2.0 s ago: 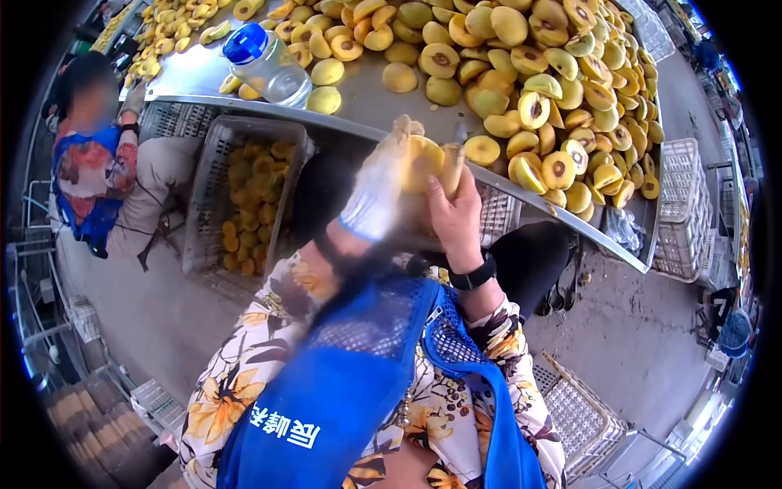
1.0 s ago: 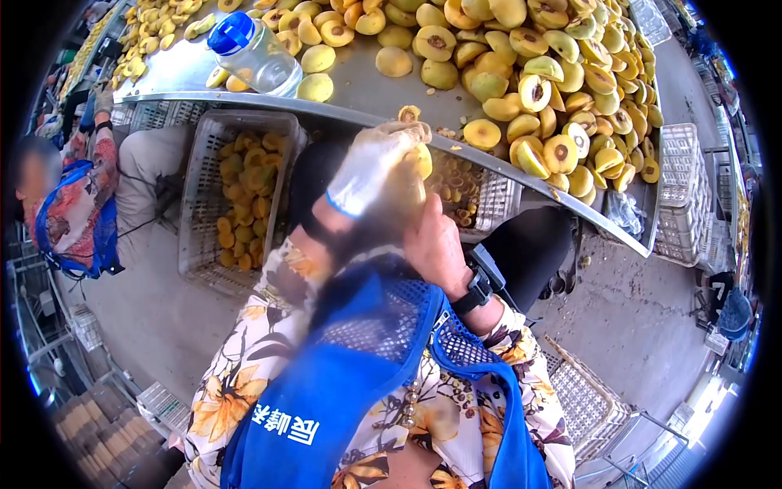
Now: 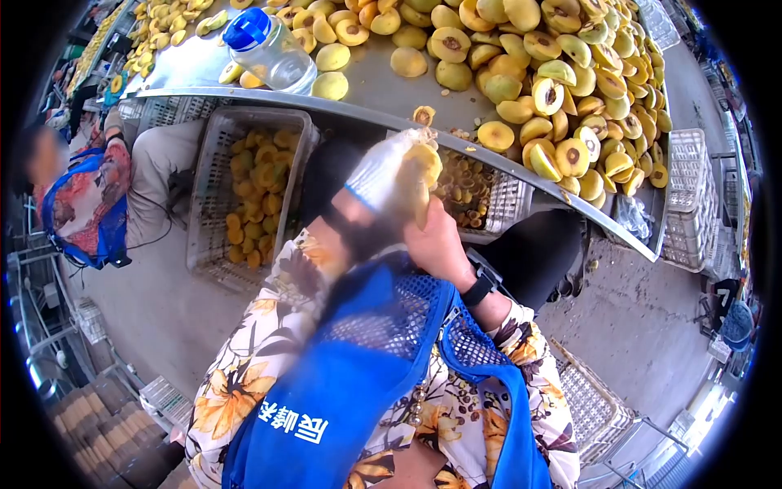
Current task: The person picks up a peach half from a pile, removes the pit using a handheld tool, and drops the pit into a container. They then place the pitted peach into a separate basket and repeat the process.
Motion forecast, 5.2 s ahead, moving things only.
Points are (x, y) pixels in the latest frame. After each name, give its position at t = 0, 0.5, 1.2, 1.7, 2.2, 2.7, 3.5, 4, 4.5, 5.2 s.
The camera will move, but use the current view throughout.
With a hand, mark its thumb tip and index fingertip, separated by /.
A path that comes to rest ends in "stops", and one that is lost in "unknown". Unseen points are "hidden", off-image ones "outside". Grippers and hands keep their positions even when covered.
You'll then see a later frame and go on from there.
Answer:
wooden-handled pitting knife: (420, 199) (416, 199) (417, 198) (409, 201) (406, 205) (405, 206) (411, 199) (523, 211) (527, 181) (451, 196)
yellow peach half: (426, 164) (419, 163) (422, 162) (416, 168) (414, 172) (410, 171) (282, 173) hidden hidden hidden
yellow peach half: (495, 136) (495, 136) (495, 136) (495, 136) (495, 136) (495, 136) (495, 136) (509, 139) (496, 182) (444, 167)
left hand: (424, 140)/(428, 147) (412, 133)/(425, 143) (423, 132)/(427, 148) (413, 136)/(421, 150) (394, 142)/(407, 148) (395, 142)/(407, 150) (262, 149)/(282, 160) (505, 138)/(490, 123) (499, 190)/(510, 171) (437, 142)/(444, 151)
right hand: (408, 219)/(418, 211) (403, 223)/(406, 217) (403, 221)/(406, 217) (400, 227)/(405, 215) (396, 223)/(402, 212) (391, 227)/(393, 221) (397, 226)/(400, 218) (496, 218)/(500, 216) (516, 195)/(504, 192) (447, 219)/(459, 214)

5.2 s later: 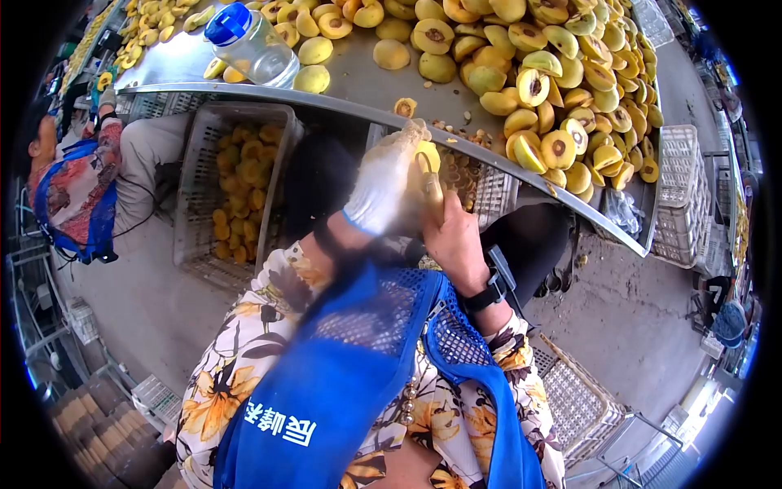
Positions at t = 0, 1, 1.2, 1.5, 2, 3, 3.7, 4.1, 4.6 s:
wooden-handled pitting knife: (431, 187) (463, 191) (455, 204) (417, 197) (437, 180) (449, 157) (427, 176) (420, 181) (417, 178)
yellow peach half: (425, 159) (397, 166) hidden hidden hidden hidden hidden hidden hidden
yellow peach half: (391, 55) (391, 55) (391, 55) (391, 55) (395, 78) (425, 137) (419, 148) (412, 156) (409, 159)
left hand: (415, 132)/(423, 142) (368, 125)/(391, 143) (274, 133)/(272, 137) (367, 60)/(363, 55) (391, 66)/(393, 79) (390, 107)/(416, 111) (405, 113)/(423, 128) (422, 141)/(421, 148) (406, 124)/(416, 141)
right hand: (426, 211)/(439, 206) (453, 212)/(439, 214) (438, 222)/(440, 223) (408, 219)/(419, 215) (428, 203)/(441, 197) (431, 164)/(438, 165) (425, 210)/(437, 196) (434, 206)/(438, 196) (432, 202)/(435, 193)

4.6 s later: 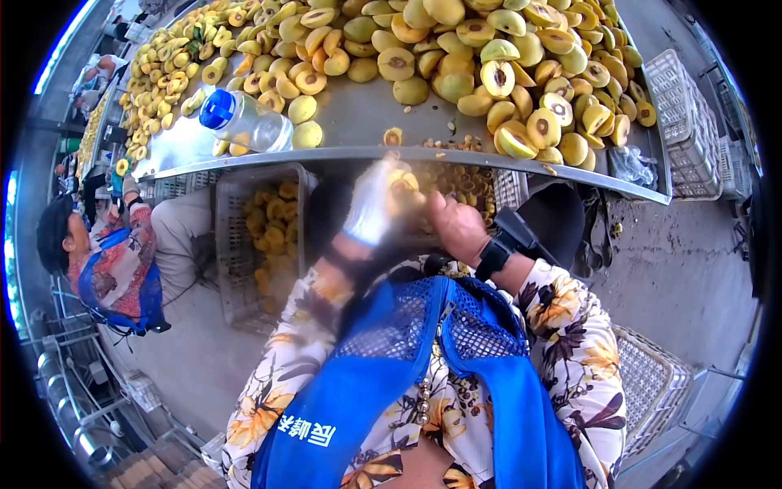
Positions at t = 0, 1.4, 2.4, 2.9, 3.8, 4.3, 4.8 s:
wooden-handled pitting knife: (417, 198) (403, 215) (404, 223) (398, 219) (394, 217) (399, 190) (415, 166)
yellow peach half: (307, 136) (307, 136) (307, 136) (307, 136) (294, 112) (330, 127) (378, 195)
left hand: (391, 154)/(404, 166) (375, 158)/(391, 167) (397, 171)/(404, 178) (386, 168)/(397, 179) (321, 118)/(311, 121) (309, 112)/(331, 112) (378, 167)/(385, 137)
right hand: (436, 216)/(436, 207) (397, 236)/(399, 233) (397, 246)/(399, 241) (389, 245)/(392, 243) (386, 240)/(393, 232) (392, 216)/(404, 200) (397, 196)/(412, 168)

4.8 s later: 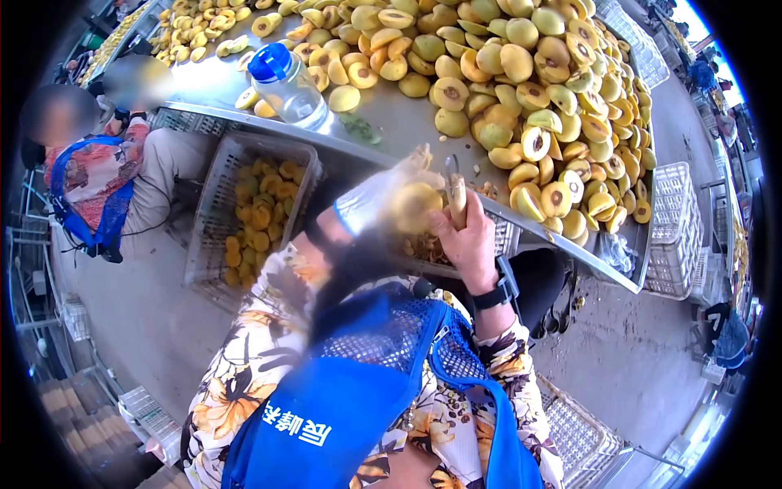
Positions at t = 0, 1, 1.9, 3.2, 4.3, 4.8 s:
wooden-handled pitting knife: (456, 192) (428, 217) (417, 230) (413, 237) (435, 222) (421, 207)
yellow peach half: (414, 205) (420, 196) (420, 204) (419, 207) (387, 196) (413, 216)
left hand: (425, 181)/(435, 156) (419, 170)/(424, 176) (419, 177)/(424, 188) (404, 179)/(420, 188) (365, 166)/(391, 180) (396, 191)/(412, 193)
right hand: (431, 213)/(450, 193) (424, 238)/(436, 233) (403, 247)/(402, 245) (396, 260)/(395, 250) (416, 245)/(417, 240) (412, 220)/(430, 209)

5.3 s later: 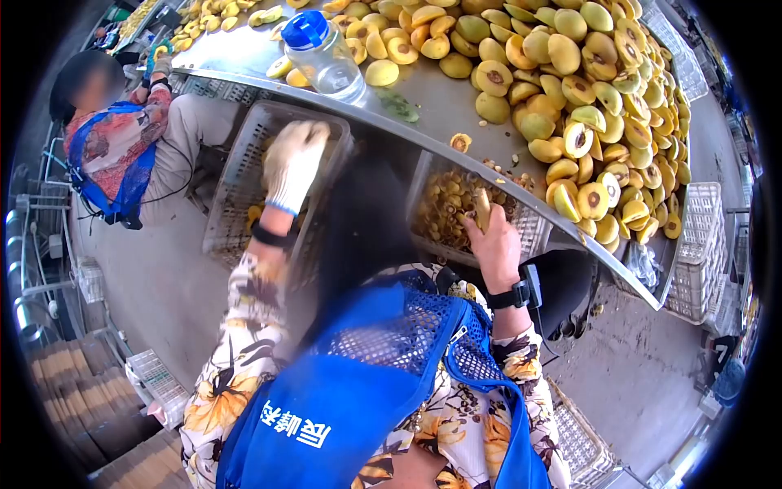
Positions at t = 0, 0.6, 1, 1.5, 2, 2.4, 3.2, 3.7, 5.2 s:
wooden-handled pitting knife: (481, 205) (469, 215) (508, 174) (561, 238) (550, 211) (534, 247) (501, 294) (493, 274) (475, 227)
yellow peach half: (381, 73) (398, 74) (538, 176) (525, 180) (510, 185) (505, 264) (480, 249) (468, 224) (481, 201)
left hand: (330, 129)/(322, 131) (422, 91)/(416, 83) (474, 111)/(475, 109) (542, 180)/(535, 176) (512, 147)/(524, 150) (533, 227)/(530, 235) (465, 194)/(488, 221) (451, 177)/(472, 197) (479, 177)/(481, 183)
right hand: (466, 220)/(485, 214) (457, 232)/(472, 218) (496, 192)/(511, 185) (545, 247)/(553, 241) (528, 220)/(542, 203) (510, 258)/(520, 234) (476, 306)/(496, 293) (482, 281)/(492, 275) (460, 248)/(472, 248)

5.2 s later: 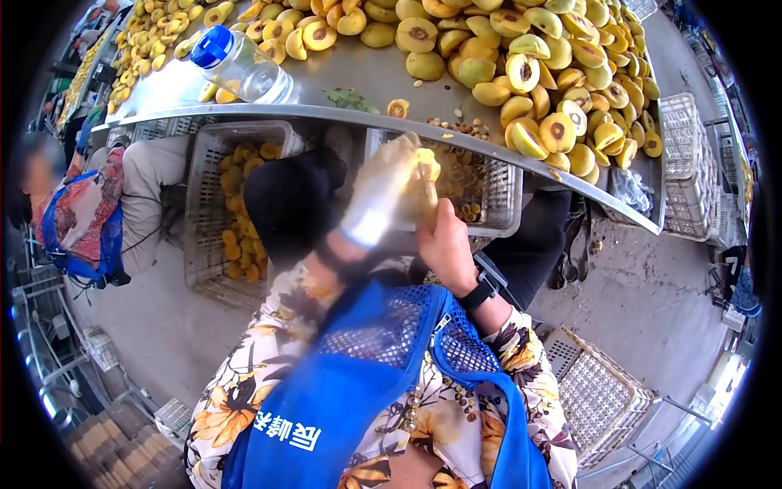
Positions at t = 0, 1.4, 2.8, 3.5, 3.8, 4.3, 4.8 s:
wooden-handled pitting knife: (429, 196) (415, 211) (429, 208) (474, 160) (482, 160) (429, 166) (418, 190)
yellow peach half: (417, 34) (417, 34) (417, 34) (422, 44) (446, 51) (394, 169) (407, 167)
left hand: (414, 141)/(421, 148) (417, 145)/(430, 156) (405, 30)/(393, 16) (426, 37)/(412, 37) (447, 45)/(438, 33) (364, 142)/(393, 143) (392, 155)/(392, 145)
right hand: (418, 223)/(432, 219) (402, 225)/(405, 217) (423, 223)/(432, 220) (456, 177)/(463, 169) (466, 177)/(484, 159) (416, 184)/(420, 172) (413, 221)/(428, 211)

